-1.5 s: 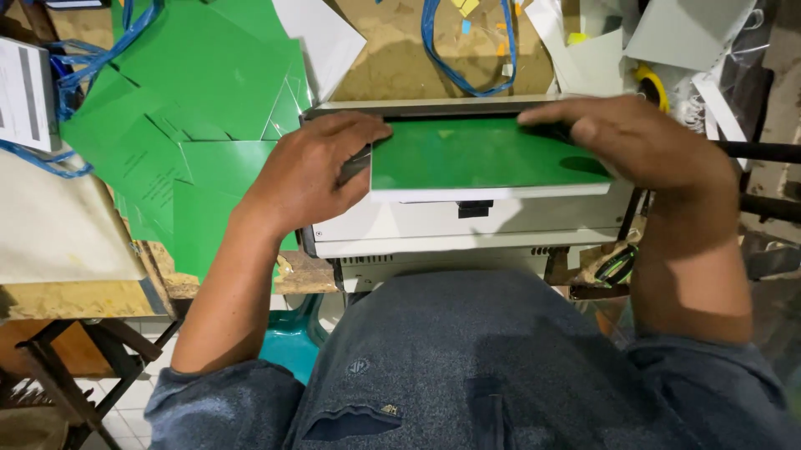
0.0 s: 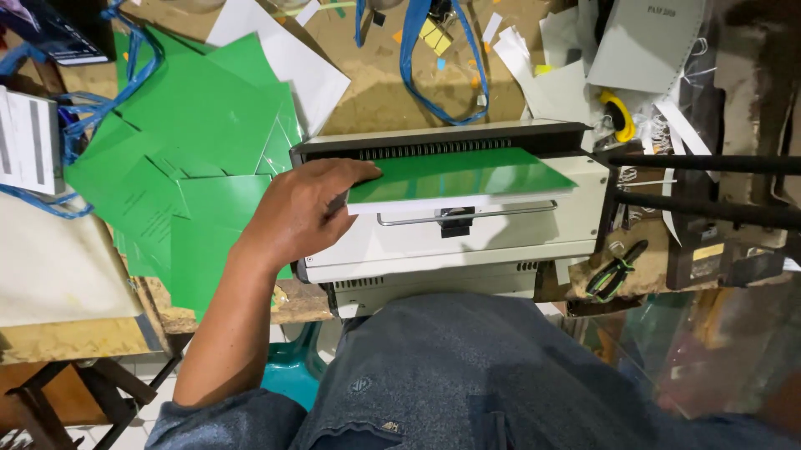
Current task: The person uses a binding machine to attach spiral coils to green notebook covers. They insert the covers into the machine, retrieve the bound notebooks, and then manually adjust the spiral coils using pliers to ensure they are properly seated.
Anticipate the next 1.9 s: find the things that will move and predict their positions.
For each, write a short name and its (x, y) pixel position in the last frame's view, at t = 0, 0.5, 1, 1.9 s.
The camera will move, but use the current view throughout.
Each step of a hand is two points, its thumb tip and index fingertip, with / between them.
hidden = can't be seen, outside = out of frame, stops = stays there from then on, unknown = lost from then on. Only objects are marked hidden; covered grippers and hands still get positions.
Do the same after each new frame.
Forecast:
black binding machine lever: hidden hidden (675, 257) (624, 256)
left hand: (347, 207)/(373, 171) (342, 210)/(371, 182) (335, 221)/(372, 184) (341, 216)/(371, 185)

